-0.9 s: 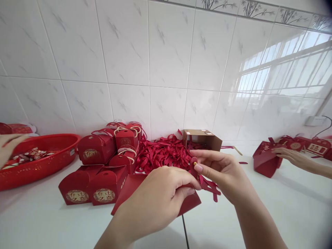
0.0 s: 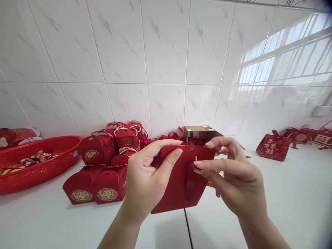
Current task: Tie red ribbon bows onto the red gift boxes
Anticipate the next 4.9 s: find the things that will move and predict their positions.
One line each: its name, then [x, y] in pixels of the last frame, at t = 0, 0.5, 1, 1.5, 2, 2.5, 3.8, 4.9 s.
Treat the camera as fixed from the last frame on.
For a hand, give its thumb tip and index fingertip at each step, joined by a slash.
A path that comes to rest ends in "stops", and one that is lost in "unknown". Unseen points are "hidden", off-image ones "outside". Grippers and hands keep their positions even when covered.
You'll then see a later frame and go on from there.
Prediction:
red triangular gift box: [181, 180] [193, 172] [198, 164] [192, 167] [186, 170] [192, 165] [193, 162] [187, 186]
dark red handle strap with gold stud: [191, 181] [196, 172] [187, 151] [161, 155] [167, 185] [171, 182] [178, 197] [181, 163]
left hand: [179, 151]/[181, 145] [186, 157]/[194, 150] [189, 157]/[172, 136] [149, 143]/[145, 139] [176, 165]/[189, 158] [188, 169]/[200, 165] [198, 186]/[204, 172] [190, 165]/[184, 150]
right hand: [200, 166]/[198, 168] [207, 155]/[221, 134] [208, 147]/[219, 150] [194, 169]/[205, 166] [194, 182]/[208, 184] [197, 178]/[213, 179] [207, 185]/[230, 199] [195, 162]/[191, 163]

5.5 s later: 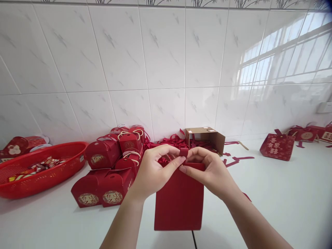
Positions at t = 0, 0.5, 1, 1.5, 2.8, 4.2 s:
red triangular gift box: [179, 197] [180, 195] [191, 202] [189, 189] [272, 162] [272, 162]
dark red handle strap with gold stud: [184, 152] [183, 150] [186, 160] [181, 145] [281, 139] [281, 139]
red square gift box: [115, 188] [115, 188] [115, 188] [115, 188] [115, 188] outside
red satin ribbon: hidden hidden hidden hidden [182, 189] outside
left hand: [185, 157]/[185, 156] [182, 154]/[182, 156] [188, 161]/[191, 163] [182, 149]/[182, 147] unknown
right hand: [181, 170]/[184, 161] [183, 164]/[187, 164] [182, 171]/[185, 170] [181, 161]/[187, 161] [186, 193]/[180, 191] [182, 230]/[182, 228]

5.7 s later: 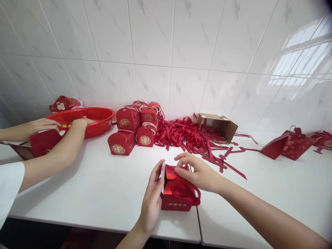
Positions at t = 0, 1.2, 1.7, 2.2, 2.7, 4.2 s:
red satin ribbon: [188, 194] [181, 192] [173, 176] [196, 176] [187, 175] [183, 179]
left hand: [161, 176]/[162, 161] [161, 169]/[166, 168] [138, 173]/[139, 173] [171, 174]/[164, 184] [170, 168]/[164, 176] [149, 183]/[147, 192]
right hand: [176, 168]/[179, 174] [171, 173]/[172, 176] [199, 177]/[200, 183] [204, 179]/[207, 175] [208, 169]/[212, 178] [212, 183]/[220, 197]

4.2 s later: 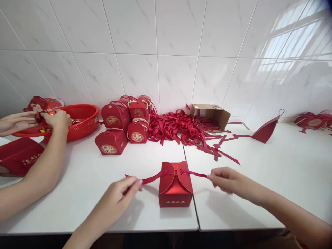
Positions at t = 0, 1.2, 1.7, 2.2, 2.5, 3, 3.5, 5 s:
red satin ribbon: [176, 173] [165, 162] [168, 161] [170, 152] [176, 135] [173, 146] [176, 158] [177, 170]
left hand: [141, 182]/[140, 190] [158, 116]/[165, 115] [162, 116]/[168, 111] [174, 116]/[172, 100] [185, 129]/[173, 102] [171, 131]/[173, 124] [133, 148]/[138, 136] [171, 171]/[174, 179]
right hand: [206, 174]/[214, 186] [202, 117]/[193, 115] [207, 104]/[194, 108] [190, 110]/[189, 113] [184, 127]/[181, 138] [190, 143]/[173, 145] [217, 155]/[223, 165] [187, 164]/[190, 172]

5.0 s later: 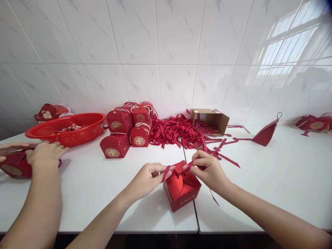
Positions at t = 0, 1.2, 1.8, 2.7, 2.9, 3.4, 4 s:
red square gift box: [181, 187] [178, 190] [179, 190] [250, 165] [278, 155] stops
red satin ribbon: [177, 172] [176, 178] [178, 180] [264, 155] [291, 147] stops
red gift box with rope handle: [140, 136] [140, 136] [140, 136] [140, 135] [142, 133] [169, 163] [172, 173]
left hand: [171, 172]/[174, 180] [161, 176]/[163, 180] [164, 172]/[161, 179] [148, 141]/[133, 131] [148, 137]/[132, 128] [166, 170]/[159, 145] [175, 192]/[155, 164]
right hand: [186, 166]/[189, 174] [195, 180]/[198, 182] [200, 189]/[207, 189] unknown

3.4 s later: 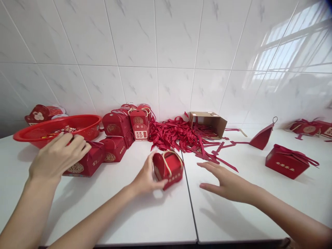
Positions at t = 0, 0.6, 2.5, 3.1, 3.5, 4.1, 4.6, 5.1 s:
red gift box with rope handle: [168, 169] [171, 182] [160, 189] [164, 193] [164, 193] [161, 195] [162, 192] [165, 196]
red satin ribbon: hidden [194, 189] [250, 170] [225, 226] [226, 226] [201, 221] [192, 180] [182, 186]
left hand: [165, 176]/[157, 150] [174, 200]/[153, 169] [145, 194]/[146, 174] [158, 185]/[168, 175] [163, 185]/[168, 184] [157, 169]/[164, 169] [160, 171]/[152, 157] [162, 176]/[156, 159]
right hand: [203, 187]/[198, 168] [202, 178]/[196, 179] [273, 121]/[265, 123] [183, 184]/[186, 191] [180, 183]/[179, 189] [171, 175]/[168, 168] [214, 157]/[211, 163] [178, 166]/[179, 174]

